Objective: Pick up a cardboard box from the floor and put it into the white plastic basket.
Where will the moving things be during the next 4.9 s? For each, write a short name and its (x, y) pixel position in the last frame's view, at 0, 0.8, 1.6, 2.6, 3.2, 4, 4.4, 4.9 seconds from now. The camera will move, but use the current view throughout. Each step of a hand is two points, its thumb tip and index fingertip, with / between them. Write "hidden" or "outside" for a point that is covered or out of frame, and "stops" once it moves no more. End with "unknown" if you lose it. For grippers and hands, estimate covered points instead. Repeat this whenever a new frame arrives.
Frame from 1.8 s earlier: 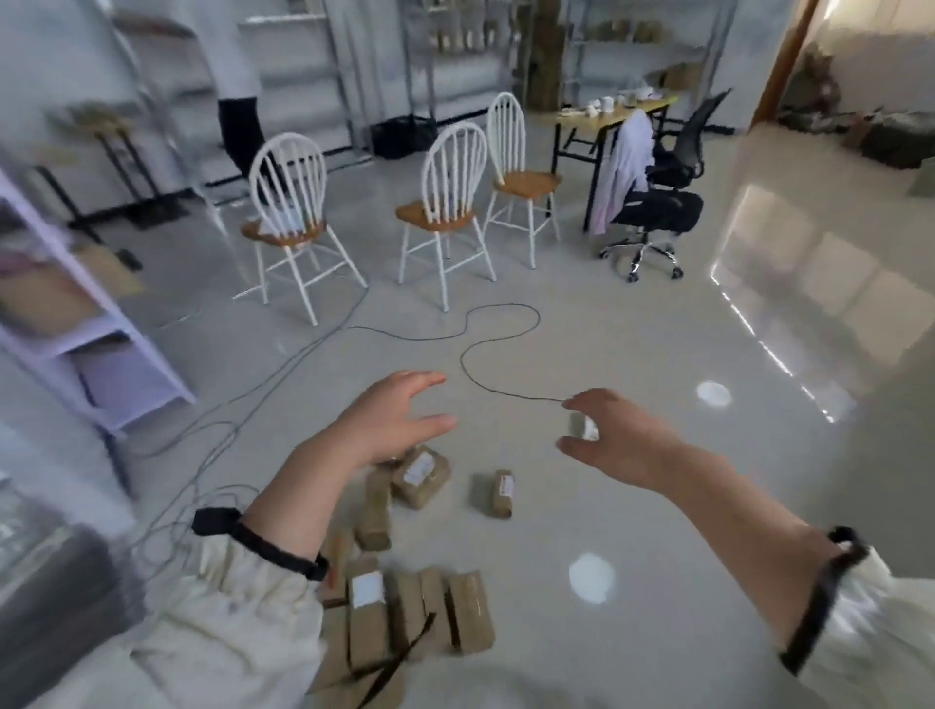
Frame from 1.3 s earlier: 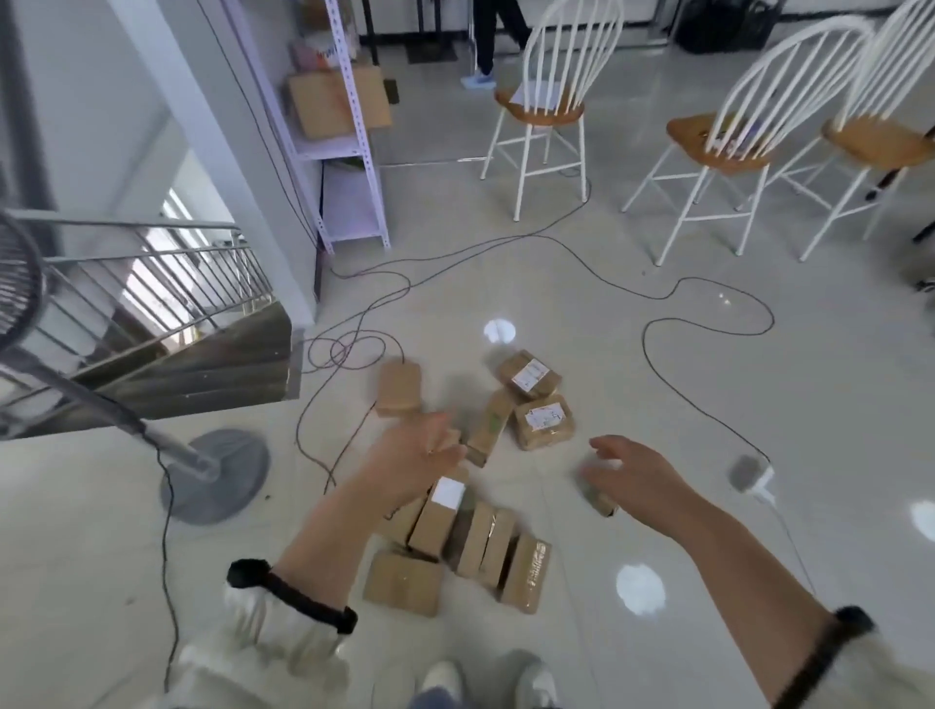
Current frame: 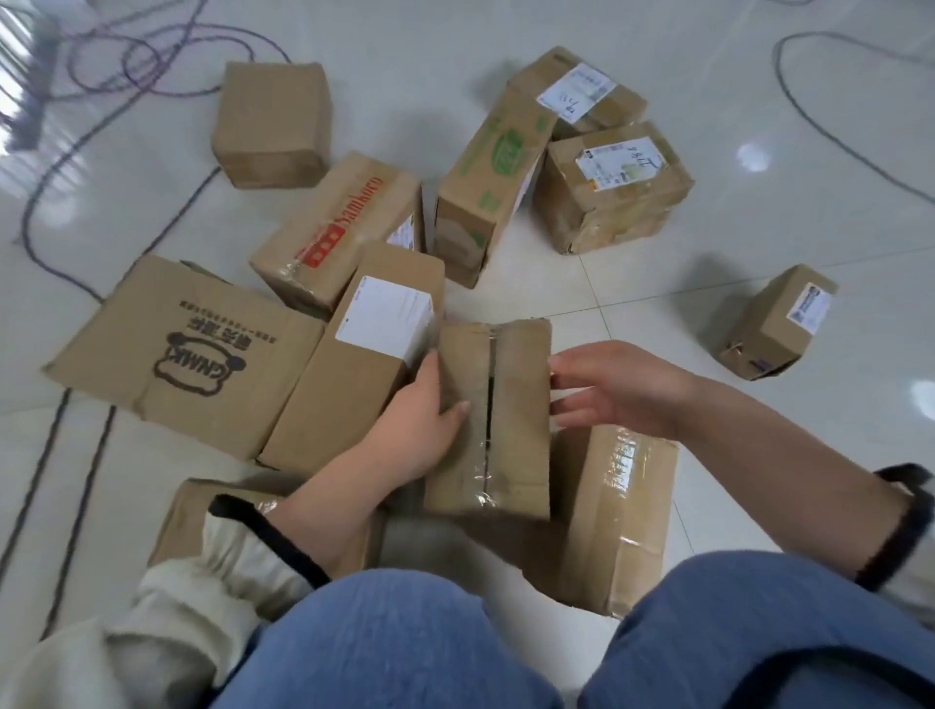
cardboard box with scribbled white label: (491, 418) (493, 391) (511, 402) (554, 415) (539, 404) (592, 305) hidden hidden
left hand: (467, 396)/(431, 337) (502, 407)/(521, 354) (480, 426)/(446, 340) (488, 438)/(465, 355) (499, 394)/(477, 350) (519, 335)/(502, 250) unknown
right hand: (544, 366)/(531, 375) (543, 370)/(515, 383) (563, 394)/(582, 372) (588, 390)/(599, 374) (580, 408)/(592, 377) (663, 313)/(646, 263) unknown

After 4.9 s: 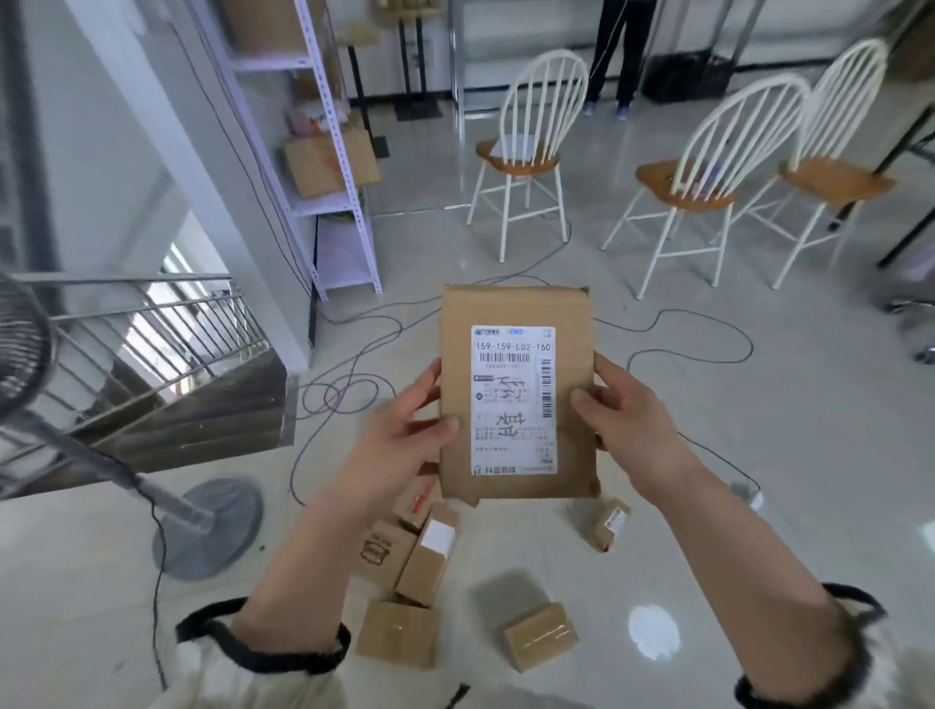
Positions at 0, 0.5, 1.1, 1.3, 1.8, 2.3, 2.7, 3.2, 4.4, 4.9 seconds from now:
cardboard box with scribbled white label: (517, 392) (633, 332) outside hidden hidden hidden hidden hidden hidden hidden
left hand: (455, 420)/(449, 352) (555, 348)/(553, 266) outside unknown
right hand: (574, 389)/(557, 346) (713, 343)/(714, 303) outside unknown

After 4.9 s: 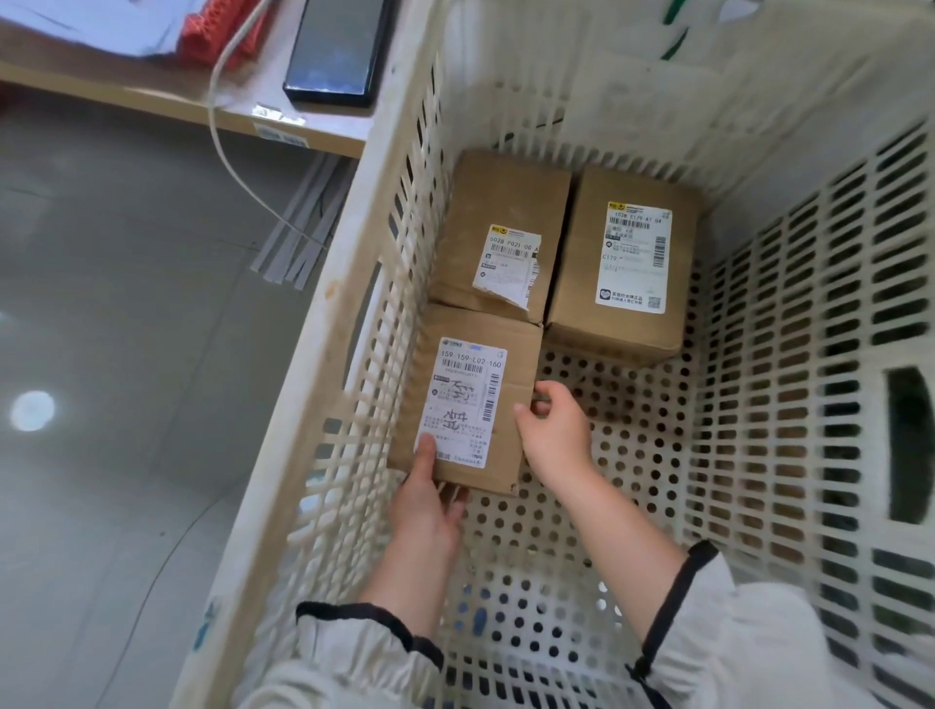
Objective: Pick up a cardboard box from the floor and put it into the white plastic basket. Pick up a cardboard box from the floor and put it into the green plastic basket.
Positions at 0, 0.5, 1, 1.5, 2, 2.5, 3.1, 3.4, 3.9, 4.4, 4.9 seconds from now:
left hand: (434, 436)/(446, 449) (437, 431)/(449, 446) (453, 387)/(430, 415) outside unknown
right hand: (519, 401)/(522, 384) (523, 403)/(534, 381) (557, 411)/(612, 292) unknown

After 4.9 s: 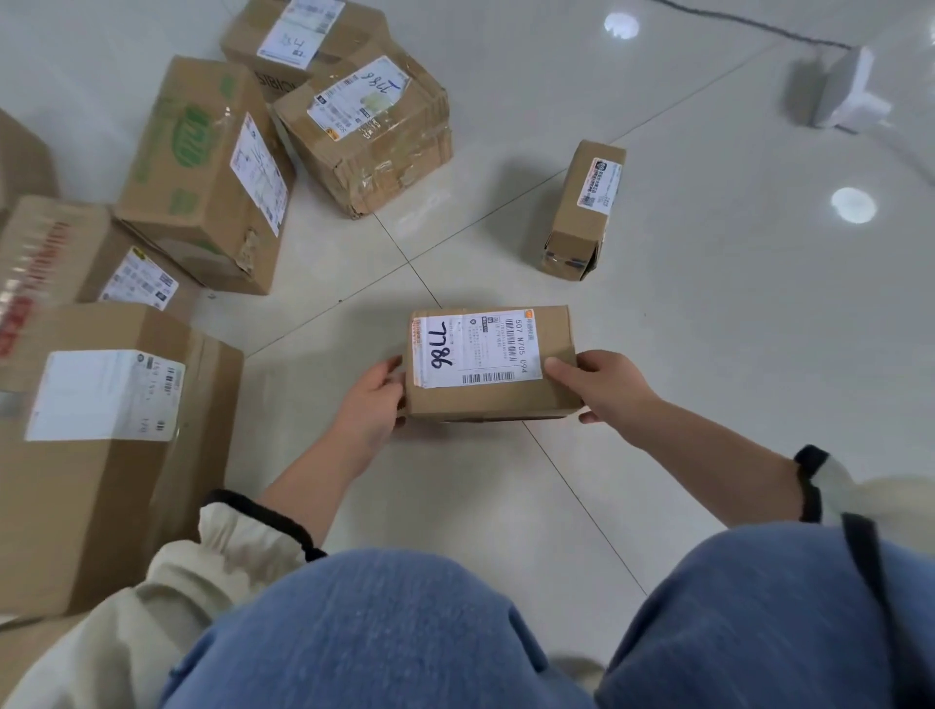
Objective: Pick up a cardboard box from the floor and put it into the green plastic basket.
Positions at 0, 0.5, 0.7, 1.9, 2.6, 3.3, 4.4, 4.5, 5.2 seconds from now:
cardboard box with bold black 7786 label: (491, 363) (491, 358) (487, 344) (487, 112) hidden hidden hidden hidden hidden
left hand: (400, 374)/(408, 356) (445, 355)/(434, 343) (446, 372)/(433, 359) (432, 237)/(403, 204) unknown
right hand: (545, 357)/(558, 373) (543, 372)/(543, 386) (541, 353)/(535, 345) (629, 198)/(581, 131) unknown

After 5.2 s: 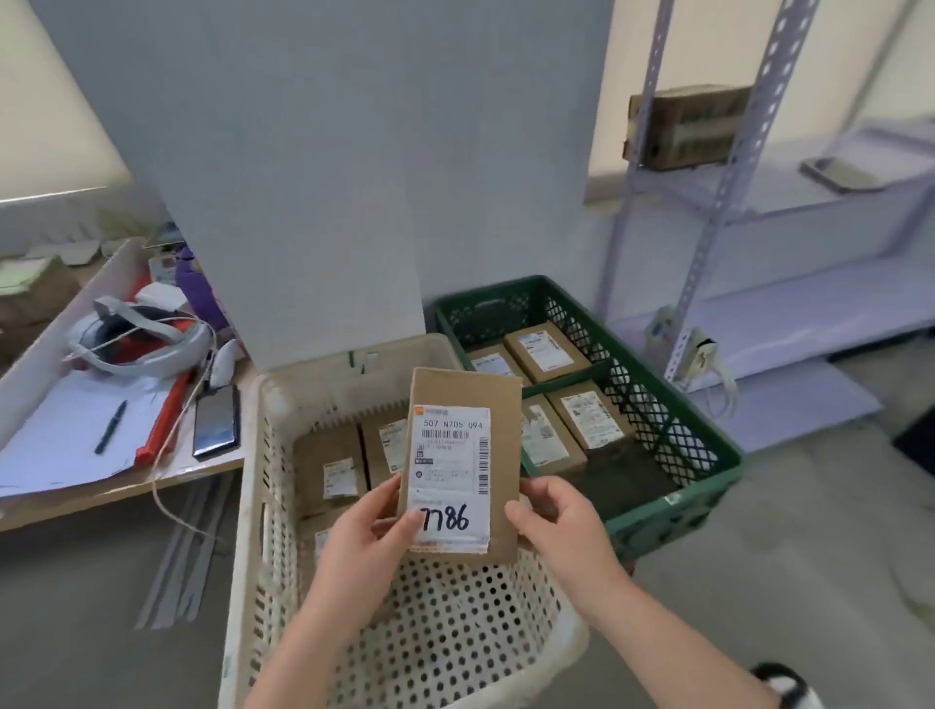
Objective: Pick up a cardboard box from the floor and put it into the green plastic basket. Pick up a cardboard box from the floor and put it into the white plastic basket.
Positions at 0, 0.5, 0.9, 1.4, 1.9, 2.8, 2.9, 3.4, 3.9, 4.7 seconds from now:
cardboard box with bold black 7786 label: (462, 465) (643, 415) (615, 454) (603, 488) (597, 496) (604, 491) (608, 493) (608, 493) hidden hidden
left hand: (418, 509)/(408, 468) (598, 407)/(600, 404) (594, 436)/(595, 443) (594, 461)/(589, 461) (571, 485)/(578, 467) (579, 470)/(573, 445) (573, 447)/(563, 426) (434, 661)/(324, 624) unknown
right hand: (505, 507)/(504, 491) (679, 409)/(701, 397) (660, 436)/(670, 447) (633, 458)/(660, 482) (633, 489)/(654, 496) (641, 476)/(648, 470) (636, 459)/(635, 447) (497, 555)/(412, 470) unknown

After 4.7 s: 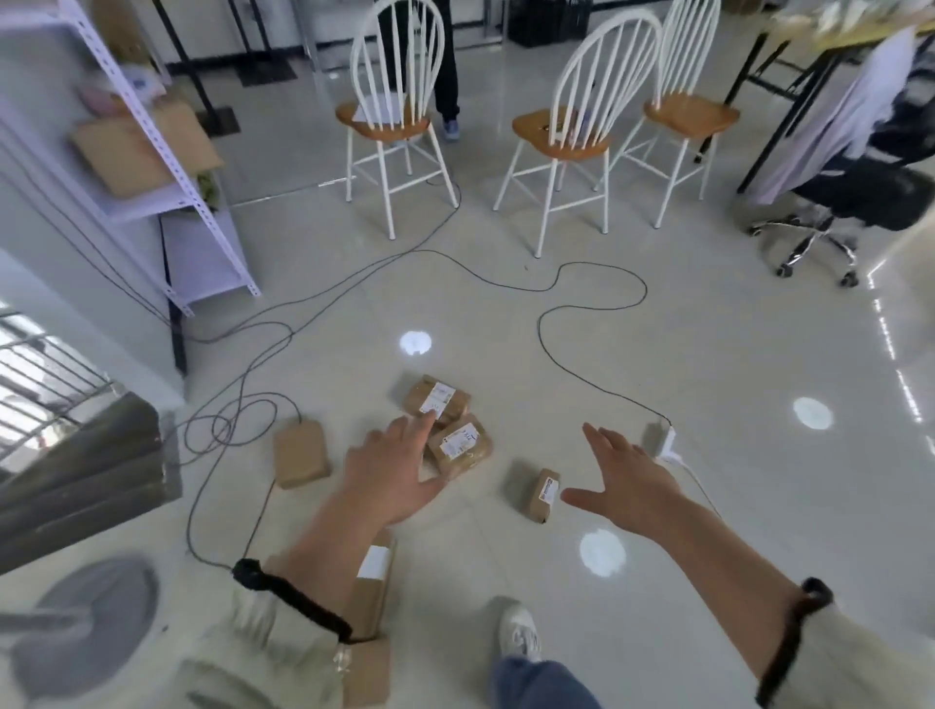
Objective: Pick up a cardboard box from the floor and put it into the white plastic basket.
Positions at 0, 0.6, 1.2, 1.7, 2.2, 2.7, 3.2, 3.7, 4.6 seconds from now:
taped cardboard box with blue-underlined 7786 label: (459, 446) (459, 446) (463, 447) (470, 459) (464, 463) (465, 463) (461, 458) (457, 428) (445, 120)
left hand: (444, 473)/(430, 402) (459, 471)/(451, 446) (443, 466)/(446, 457) (439, 457)/(450, 443) (460, 472)/(453, 460) (455, 475)/(451, 461) (453, 475)/(451, 461) (447, 450)/(444, 430) (380, 206)/(370, 180)
right hand: (561, 489)/(587, 417) (491, 454)/(506, 433) (487, 448)/(491, 441) (486, 471)/(489, 475) (481, 472)/(484, 466) (482, 476)/(481, 469) (482, 474)/(480, 467) (485, 453)/(478, 443) (520, 238)/(505, 150)

